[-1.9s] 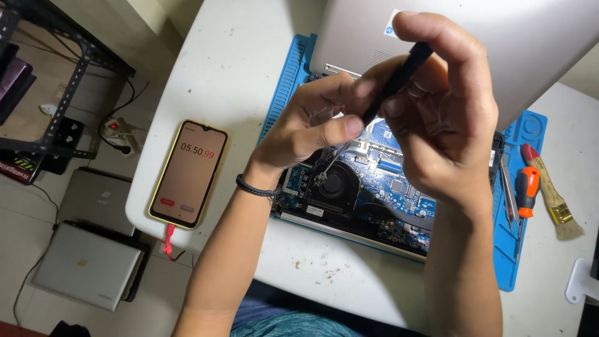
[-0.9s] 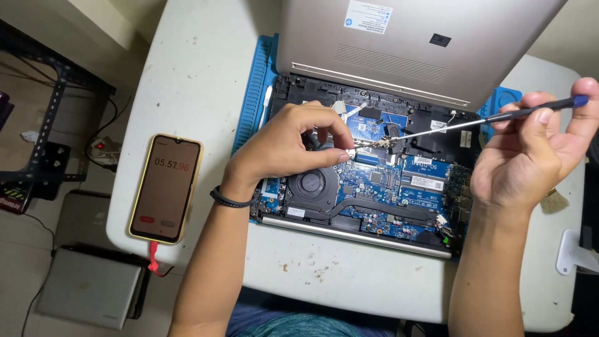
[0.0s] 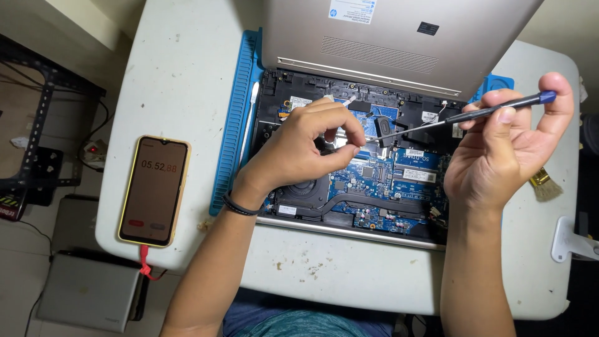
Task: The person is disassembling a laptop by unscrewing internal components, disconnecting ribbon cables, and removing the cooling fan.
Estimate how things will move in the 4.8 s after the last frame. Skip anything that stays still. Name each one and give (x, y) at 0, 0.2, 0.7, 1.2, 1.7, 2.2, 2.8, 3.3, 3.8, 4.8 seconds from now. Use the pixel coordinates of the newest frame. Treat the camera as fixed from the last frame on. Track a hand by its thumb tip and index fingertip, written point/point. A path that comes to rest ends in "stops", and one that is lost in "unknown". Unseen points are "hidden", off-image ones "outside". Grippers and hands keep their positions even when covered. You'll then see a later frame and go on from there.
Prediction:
black precision screwdriver with blue cap: (462, 118) (465, 119) (466, 122) (471, 124) (506, 143) (514, 149) (511, 149) (512, 151) (515, 153) (487, 115)
left hand: (355, 146)/(359, 148) (350, 143)/(355, 145) (353, 143)/(357, 149) (359, 153)/(366, 154) (366, 156)/(367, 161) (365, 157)/(367, 162) (365, 158)/(367, 163) (365, 159)/(366, 163) (365, 163)/(369, 168) (440, 145)/(462, 127)
right hand: (500, 105)/(549, 84) (505, 105)/(554, 85) (512, 108)/(560, 85) (517, 108)/(567, 84) (569, 119)/outside (588, 127)/outside (582, 128)/outside (573, 134)/outside (586, 138)/outside (465, 125)/(543, 62)

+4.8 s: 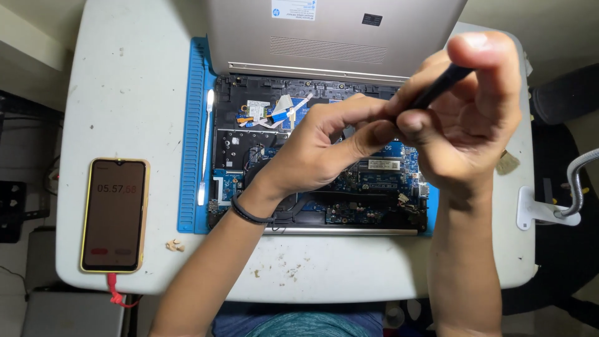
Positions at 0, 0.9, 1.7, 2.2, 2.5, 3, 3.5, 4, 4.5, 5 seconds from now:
black precision screwdriver with blue cap: (423, 101) (423, 101) (441, 116) (442, 130) (439, 132) (449, 116) (449, 115) (446, 124) (403, 136) (395, 154)
left hand: (385, 135)/(406, 115) (388, 139)/(403, 122) (310, 137)/(310, 143) (311, 137)/(309, 143) (310, 136)/(307, 143) (310, 138)/(306, 144) (308, 137)/(305, 145) (307, 137)/(304, 145) (307, 137)/(304, 145) (357, 156)/(380, 156)
right hand: (404, 114)/(461, 46) (417, 113)/(459, 54) (455, 116)/(534, 49) (463, 133)/(508, 91) (469, 146)/(510, 86) (478, 101)/(541, 48) (488, 98)/(555, 49) (475, 96)/(525, 54) (417, 116)/(474, 68) (394, 169)/(473, 94)

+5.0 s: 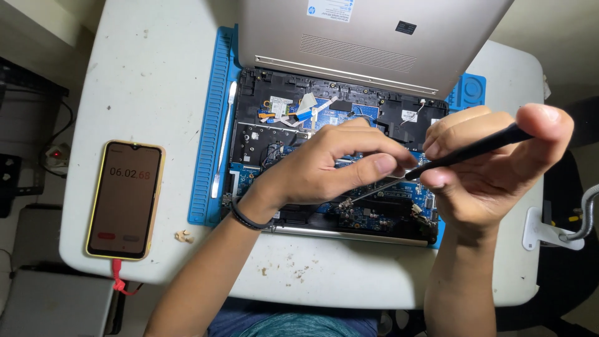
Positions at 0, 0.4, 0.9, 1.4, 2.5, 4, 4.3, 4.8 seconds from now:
black precision screwdriver with blue cap: (434, 166) (441, 157) (432, 157) (425, 154) (423, 155) (430, 149) (477, 148) (519, 153)
left hand: (392, 164)/(412, 165) (411, 167)/(418, 167) (409, 168)/(390, 160) (408, 175)/(403, 157) (404, 166)/(418, 156) (409, 168)/(408, 160) (376, 139)/(384, 142) (326, 174)/(327, 184)
right hand: (429, 180)/(531, 114) (428, 152)/(512, 121) (426, 147)/(494, 124) (425, 157)/(488, 115) (450, 153)/(504, 95) (467, 133)/(526, 79) (532, 127)/(561, 98) (588, 124)/(584, 105)

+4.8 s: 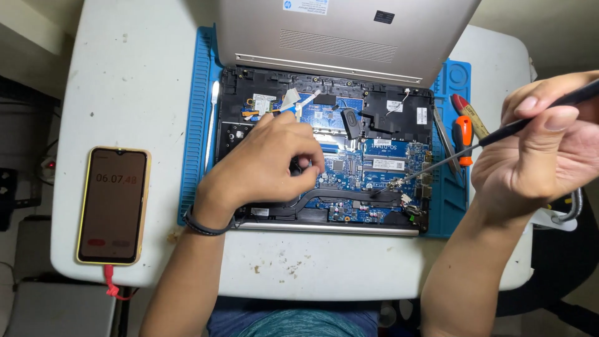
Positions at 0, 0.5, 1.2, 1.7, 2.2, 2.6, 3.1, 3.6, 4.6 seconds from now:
black precision screwdriver with blue cap: (498, 136) (501, 134) (501, 136) (502, 135) (489, 130) (486, 135) (484, 136) (485, 137) (468, 133)
left hand: (311, 168)/(314, 178) (316, 186)/(304, 192) (299, 192)/(298, 196) (301, 192)/(300, 196) (305, 194)/(301, 196) stops
right hand: (562, 103)/(558, 84) (563, 99)/(563, 84) (564, 100)/(563, 77) (563, 99)/(575, 77) (541, 104)/outside (545, 110)/outside (543, 112)/outside (546, 113)/outside (509, 119)/(580, 76)

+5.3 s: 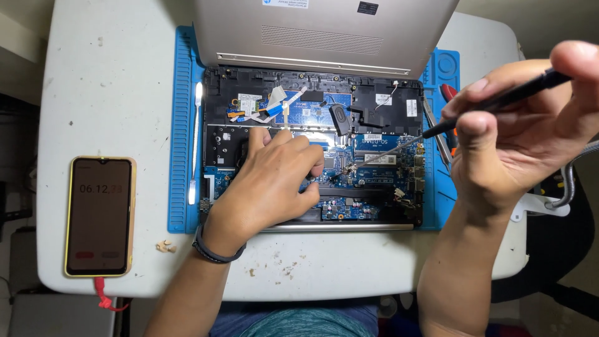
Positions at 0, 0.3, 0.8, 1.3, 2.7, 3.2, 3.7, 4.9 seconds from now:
black precision screwdriver with blue cap: (451, 123) (464, 116) (471, 109) (464, 108) (410, 140) (400, 157) (406, 155) (387, 138)
left hand: (312, 179)/(310, 178) (323, 177)/(322, 175) (317, 169)/(312, 185) (343, 171)/(333, 175) (318, 157)/(320, 164) (364, 179)/(375, 174) (368, 178)/(381, 167) (359, 174)/(371, 163)
right hand: (475, 113)/(569, 53) (502, 92)/(571, 41) (497, 90)/(564, 39) (492, 83)/(554, 32) (449, 111)/(499, 69) (424, 141)/(494, 104) (450, 138)/(511, 89) (403, 127)/(467, 57)

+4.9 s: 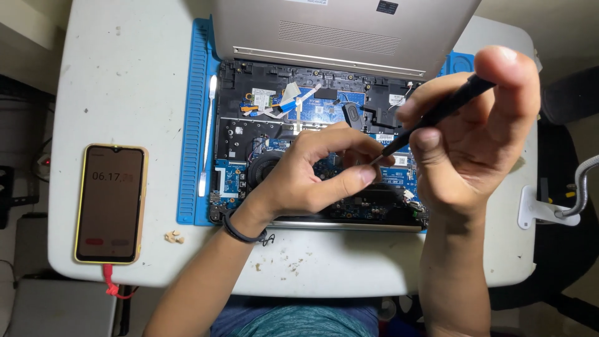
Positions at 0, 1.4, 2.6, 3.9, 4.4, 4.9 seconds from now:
black precision screwdriver with blue cap: (404, 139) (418, 144) (470, 112) (489, 128) (519, 158) (509, 159)
left hand: (373, 174)/(386, 163) (352, 150)/(357, 155) (363, 147)/(356, 148) (366, 157)/(369, 144) (360, 161)/(367, 161) (361, 166)/(369, 166)
right hand: (422, 128)/(494, 59) (441, 134)/(533, 64) (520, 86)/(503, 93) (567, 108)/(522, 111) (596, 146)/outside (579, 149)/outside

